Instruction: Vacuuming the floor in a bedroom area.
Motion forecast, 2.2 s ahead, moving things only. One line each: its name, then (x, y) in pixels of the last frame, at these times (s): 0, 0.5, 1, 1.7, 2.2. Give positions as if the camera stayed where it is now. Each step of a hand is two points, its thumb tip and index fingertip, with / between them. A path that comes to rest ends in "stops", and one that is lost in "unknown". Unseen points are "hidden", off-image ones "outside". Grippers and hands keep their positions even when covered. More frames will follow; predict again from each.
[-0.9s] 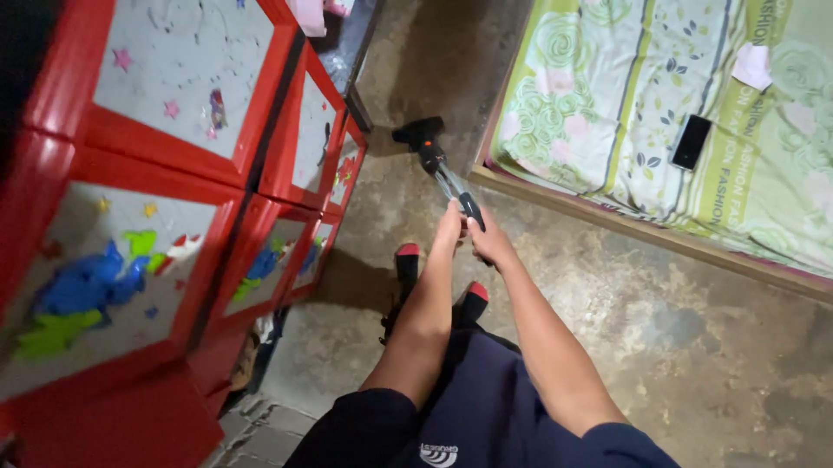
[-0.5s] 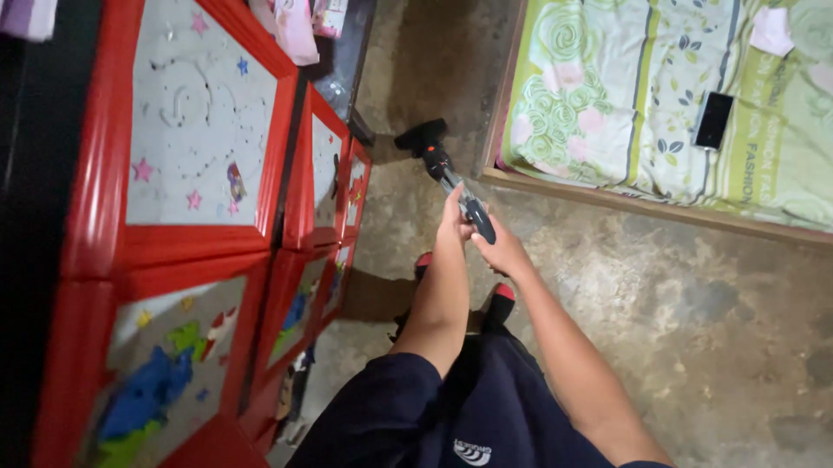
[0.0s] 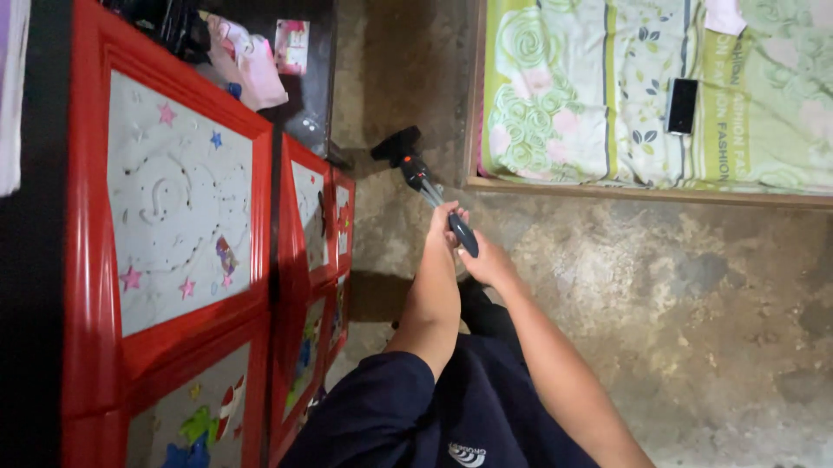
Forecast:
black and grey stick vacuum cleaner: (424, 185) (414, 166) (387, 156) (351, 148) (349, 142)
left hand: (456, 198)/(455, 206) (443, 184)/(441, 191) (420, 176)/(420, 181) (380, 161)/(381, 167) (374, 150)/(377, 156)
right hand: (459, 251)/(468, 235) (456, 232)/(460, 215) (429, 219)/(434, 201) (381, 202)/(389, 188) (370, 185)/(386, 163)

